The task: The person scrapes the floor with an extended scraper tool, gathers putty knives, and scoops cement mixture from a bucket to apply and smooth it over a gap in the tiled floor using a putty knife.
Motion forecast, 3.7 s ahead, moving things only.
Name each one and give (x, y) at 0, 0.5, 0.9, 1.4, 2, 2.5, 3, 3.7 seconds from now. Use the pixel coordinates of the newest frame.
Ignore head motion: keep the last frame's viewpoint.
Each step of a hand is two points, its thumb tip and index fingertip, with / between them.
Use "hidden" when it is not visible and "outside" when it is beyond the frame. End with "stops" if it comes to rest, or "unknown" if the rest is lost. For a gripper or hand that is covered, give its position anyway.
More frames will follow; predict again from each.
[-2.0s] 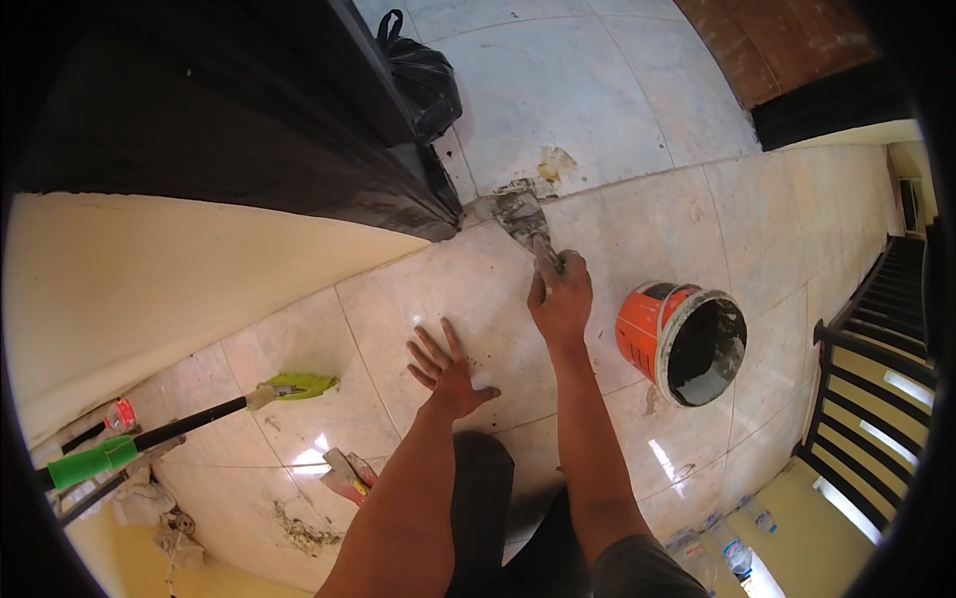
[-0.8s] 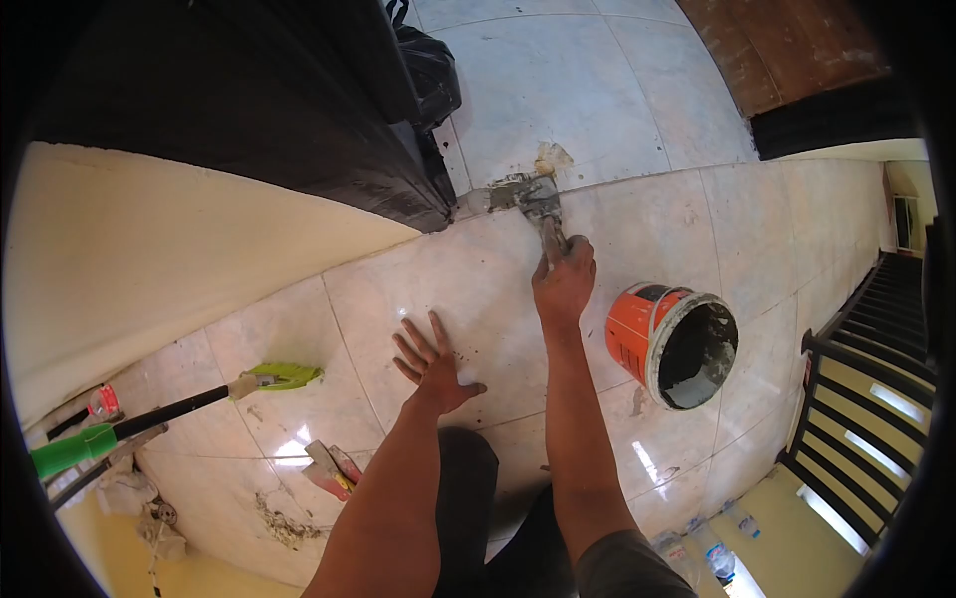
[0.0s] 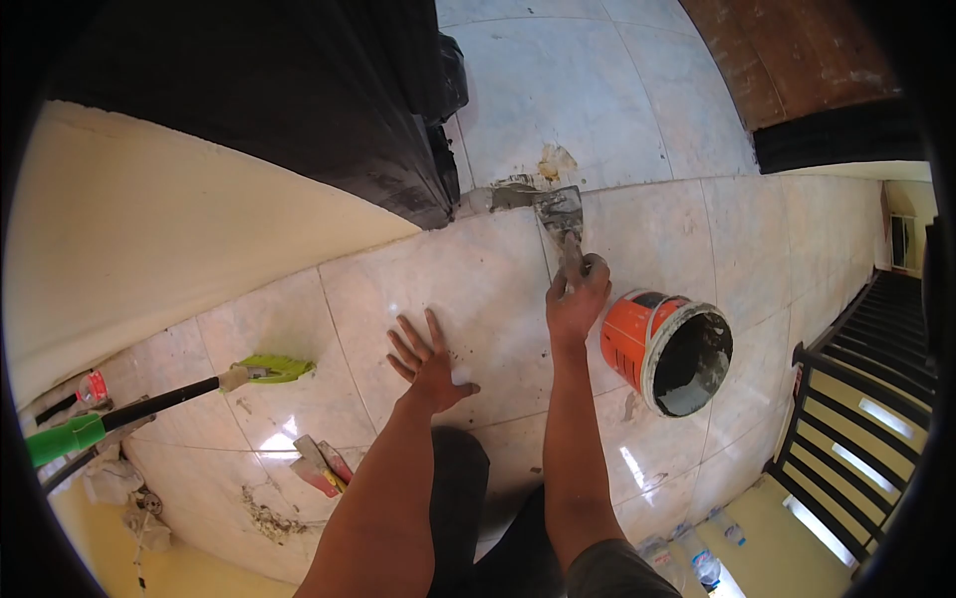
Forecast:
metal putty knife with cement-stained handle: (566, 230) (563, 208) (564, 190) (560, 183) (530, 197) (564, 188) (584, 173) (535, 208)
right hand: (566, 270)/(576, 235) (591, 220)/(587, 215) (592, 192)/(589, 190) (593, 186)/(582, 181) (563, 201)/(548, 191) (600, 193)/(587, 178) (613, 201)/(610, 175) (547, 231)/(556, 208)

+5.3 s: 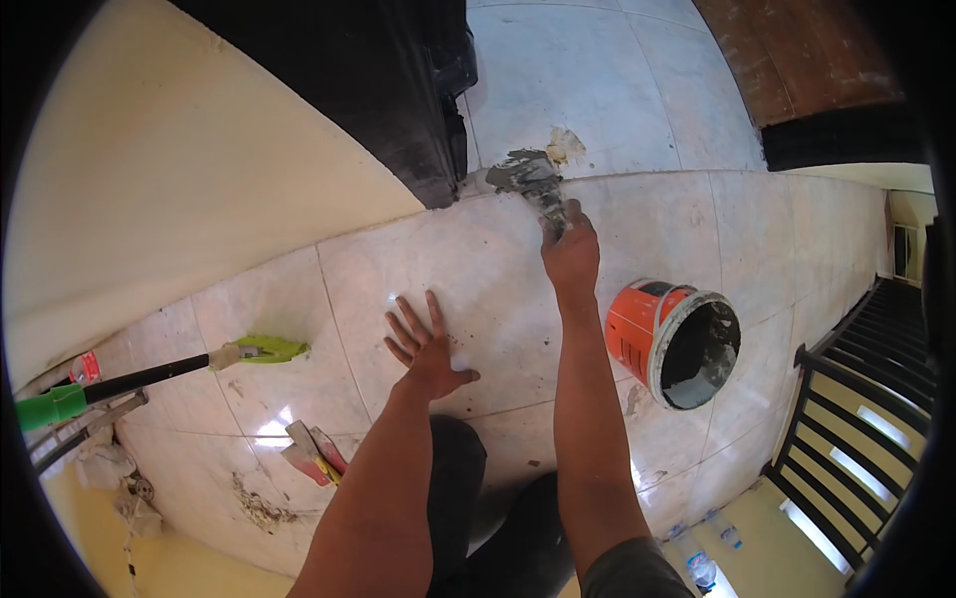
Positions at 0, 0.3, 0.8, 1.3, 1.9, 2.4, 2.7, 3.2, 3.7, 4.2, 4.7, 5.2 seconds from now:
metal putty knife with cement-stained handle: (547, 199) (560, 200) (551, 200) (524, 208) (538, 224) (525, 244) (648, 387) (654, 456) (729, 419) (676, 410) (564, 238) (576, 222)
right hand: (551, 222)/(569, 209) (553, 223)/(572, 216) (545, 224)/(564, 217) (526, 232)/(545, 222) (535, 249)/(528, 247) (523, 267)/(512, 263) (614, 419)/(643, 387) (633, 486)/(658, 465) (736, 441)/(734, 423) (690, 435)/(670, 425) (541, 268)/(553, 255) (544, 243)/(559, 233)

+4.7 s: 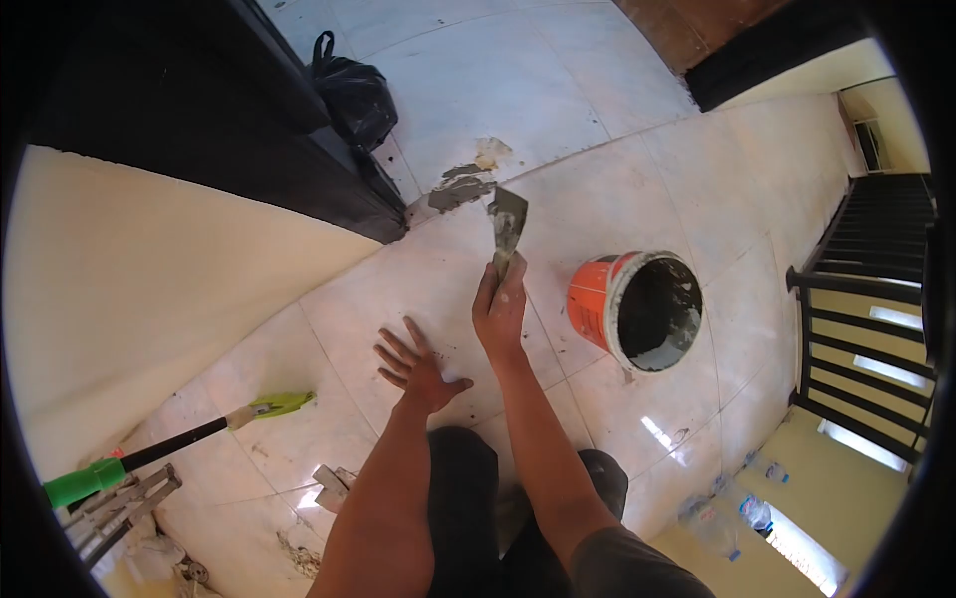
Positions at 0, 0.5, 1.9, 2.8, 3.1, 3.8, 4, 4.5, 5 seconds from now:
metal putty knife with cement-stained handle: (505, 236) (514, 219) (433, 230) (421, 237) (453, 235) (433, 232) (430, 242) (433, 227) (455, 217)
right hand: (491, 268)/(499, 253) (491, 246)/(501, 233) (420, 275)/(439, 237) (398, 281)/(426, 247) (422, 265)/(454, 235) (410, 273)/(437, 238) (415, 284)/(435, 246) (430, 266)/(436, 230) (455, 260)/(457, 226)

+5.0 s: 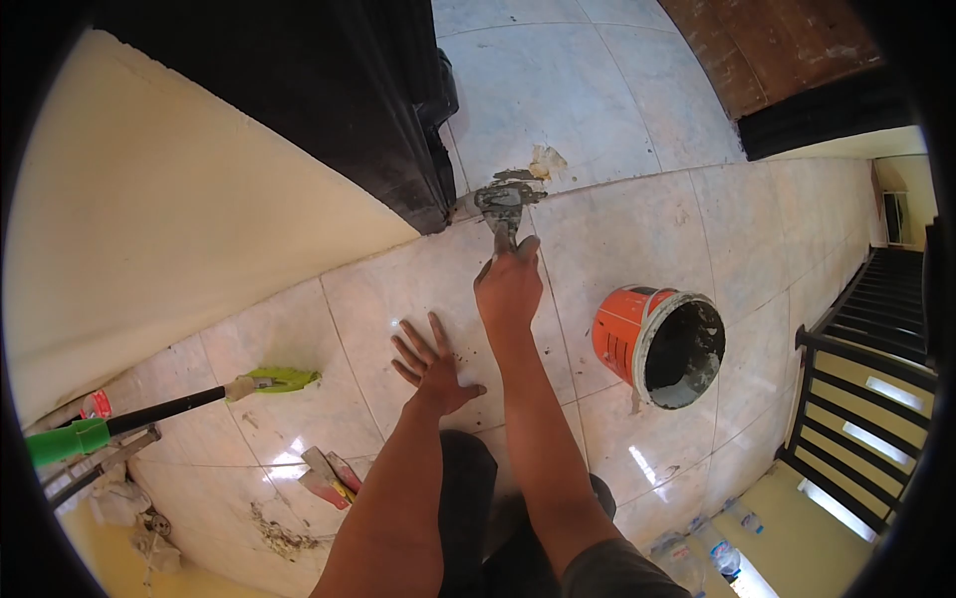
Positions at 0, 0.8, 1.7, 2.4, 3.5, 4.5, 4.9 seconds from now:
metal putty knife with cement-stained handle: (503, 221) (509, 205) (484, 233) (486, 214) (599, 378) (661, 351) (678, 342)
right hand: (495, 265)/(503, 230) (497, 228)/(502, 227) (487, 275)/(483, 243) (488, 263)/(486, 229) (588, 441)/(608, 401) (673, 349)/(667, 344) (681, 357)/(673, 364)

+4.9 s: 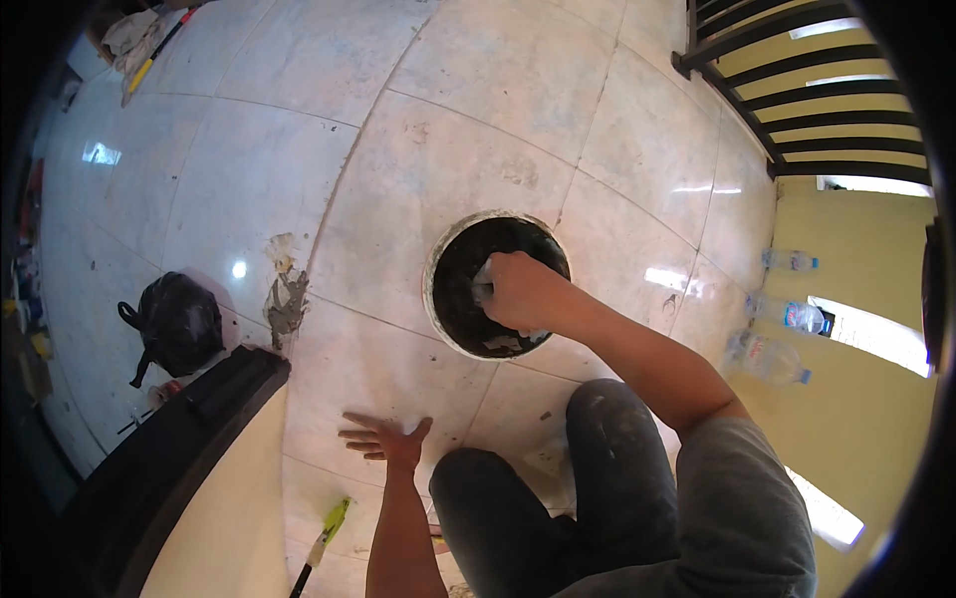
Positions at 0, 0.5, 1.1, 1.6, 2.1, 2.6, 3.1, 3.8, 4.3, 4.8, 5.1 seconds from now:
metal putty knife with cement-stained handle: (484, 284) (519, 303) (316, 362) (301, 348) (296, 339) (296, 335) (283, 329) (289, 323) (292, 315) (302, 320) (307, 340)
right hand: (497, 297)/(502, 305) (555, 324)/(550, 314) (351, 382)/(341, 362) (338, 353)/(313, 345) (337, 349)/(304, 343) (332, 344)/(301, 336) (322, 336)/(292, 325) (327, 337)/(298, 326) (327, 328)/(299, 317) (338, 338)/(309, 322) (331, 358)/(317, 339)

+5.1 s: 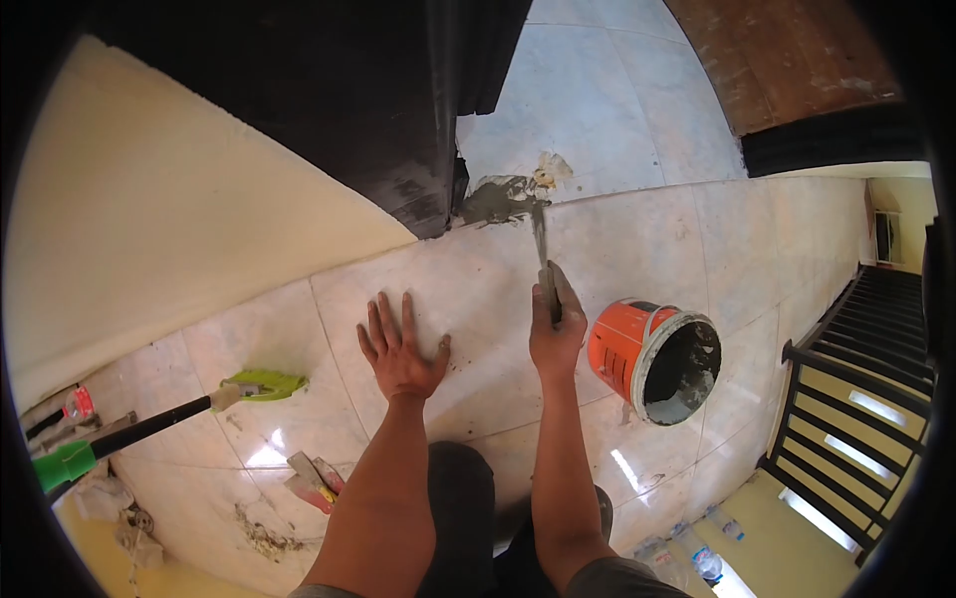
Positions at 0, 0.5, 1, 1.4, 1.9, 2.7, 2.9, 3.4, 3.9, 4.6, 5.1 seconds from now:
metal putty knife with cement-stained handle: (542, 251) (533, 255) (505, 240) (547, 241) (536, 238) (661, 395) (718, 422) (676, 370) (661, 370) (668, 366) (684, 394)
right hand: (541, 285)/(552, 261) (537, 296)/(534, 272) (510, 281)/(509, 249) (530, 289)/(537, 255) (529, 288)/(537, 250) (662, 448)/(659, 417) (716, 465)/(714, 446) (682, 385)/(681, 386) (658, 383)/(659, 380) (664, 371)/(657, 381) (684, 428)/(679, 422)

